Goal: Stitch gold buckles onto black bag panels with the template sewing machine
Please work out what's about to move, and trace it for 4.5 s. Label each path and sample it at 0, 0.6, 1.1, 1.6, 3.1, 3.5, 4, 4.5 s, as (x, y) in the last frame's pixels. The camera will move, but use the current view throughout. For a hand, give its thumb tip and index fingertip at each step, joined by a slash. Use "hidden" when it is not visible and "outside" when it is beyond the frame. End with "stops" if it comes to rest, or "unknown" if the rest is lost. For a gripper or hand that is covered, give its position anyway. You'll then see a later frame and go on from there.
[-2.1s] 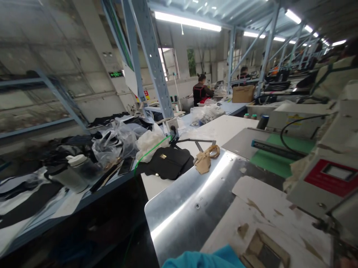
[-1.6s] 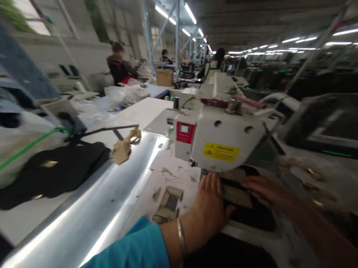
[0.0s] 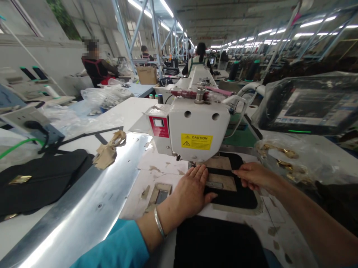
left hand: (219, 195)/(209, 170) (222, 194)/(212, 170) (238, 195)/(231, 170) (230, 192)/(223, 169) (230, 192)/(226, 171) (230, 192)/(226, 171) (229, 191)/(229, 175) (228, 196)/(218, 173)
right hand: (234, 171)/(240, 178) (231, 170)/(237, 176) (232, 169)/(237, 176) (227, 170)/(235, 175) (230, 172)/(234, 169) stops

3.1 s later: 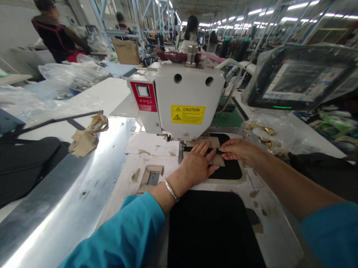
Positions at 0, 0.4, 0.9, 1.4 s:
left hand: (218, 167)/(215, 149) (218, 167)/(215, 150) (218, 167)/(218, 153) (217, 170)/(208, 152)

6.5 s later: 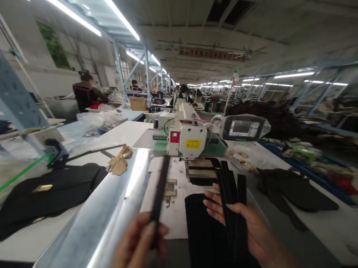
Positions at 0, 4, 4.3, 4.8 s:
black bag panel: (202, 172) (202, 172) (202, 172) (211, 172)
left hand: (167, 222)/(171, 218) (144, 195)/(140, 185) (210, 189)/(209, 179) (207, 182)/(198, 170)
right hand: (227, 202)/(214, 188) (237, 186)/(237, 186) (221, 174)/(217, 170) (219, 171)/(213, 169)

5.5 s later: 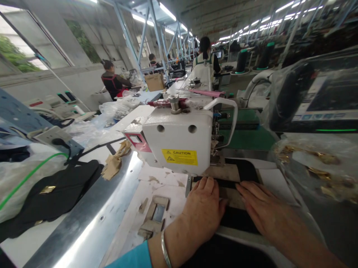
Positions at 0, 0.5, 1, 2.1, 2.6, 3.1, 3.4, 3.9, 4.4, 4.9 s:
black bag panel: (232, 195) (234, 197) (234, 196) (234, 202) (233, 207) (234, 212) (233, 212) (231, 209) (233, 203) (230, 202)
black strap with gold buckle: (224, 183) (233, 184) (233, 185) (222, 186) (215, 183) (213, 184) (210, 184) (205, 182) (214, 184) (211, 183)
left hand: (225, 201)/(219, 186) (231, 198)/(238, 193) (224, 190)/(234, 192) (221, 209)/(212, 189) (222, 242)/(225, 228) (222, 244)/(223, 233) (216, 240)/(219, 230) (218, 241)/(221, 231) (220, 239)/(220, 225) (214, 231)/(216, 223)
right hand: (251, 199)/(238, 189) (256, 197)/(242, 191) (254, 191)/(241, 189) (245, 193)/(237, 188) (205, 179)/(204, 175) (202, 179)/(205, 178) (201, 180)/(207, 182) (206, 180)/(199, 178) (208, 187)/(195, 178) (236, 193)/(222, 184)

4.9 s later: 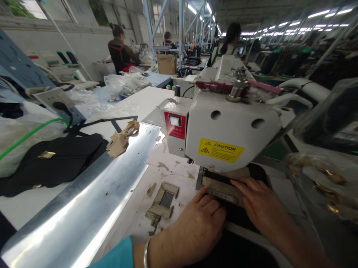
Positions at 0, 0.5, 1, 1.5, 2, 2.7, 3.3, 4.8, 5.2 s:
black bag panel: (241, 201) (241, 198) (241, 196) (240, 197) (235, 197) (201, 188) (202, 188) (243, 197) (252, 185)
black strap with gold buckle: (225, 179) (238, 183) (243, 184) (234, 184) (231, 183) (198, 170) (198, 170) (237, 183) (243, 183)
left hand: (225, 225)/(227, 218) (227, 196)/(223, 180) (229, 194)/(227, 182) (219, 214)/(221, 199) (204, 218)/(211, 203) (179, 193)/(184, 183) (171, 194)/(178, 185) (204, 216)/(209, 211) (210, 221)/(211, 222)
right hand: (247, 194)/(232, 182) (269, 207)/(253, 190) (270, 208)/(252, 190) (269, 211)/(253, 193) (268, 208)/(252, 192) (229, 195)/(217, 180) (232, 186)/(218, 177) (276, 190)/(261, 184) (278, 174)/(280, 178)

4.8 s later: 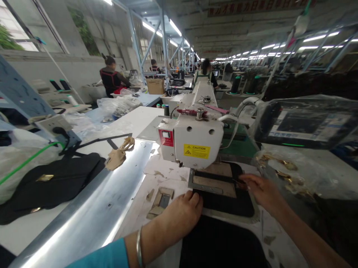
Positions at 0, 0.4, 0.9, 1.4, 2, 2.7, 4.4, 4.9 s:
black bag panel: (225, 189) (228, 177) (330, 241) (322, 242) (319, 243) outside (357, 243) (357, 243)
black strap with gold buckle: (218, 178) (222, 177) outside outside outside outside hidden hidden
black bag panel: (223, 244) (223, 244) (223, 244) (223, 244) (223, 244) (223, 244) outside (236, 226)
left hand: (196, 208)/(199, 204) (200, 211)/(202, 212) (267, 234)/(255, 207) outside/(292, 257) outside outside outside unknown
right hand: (248, 179)/(238, 177) (248, 167)/(249, 169) outside outside/(337, 179) outside/(339, 192) outside unknown

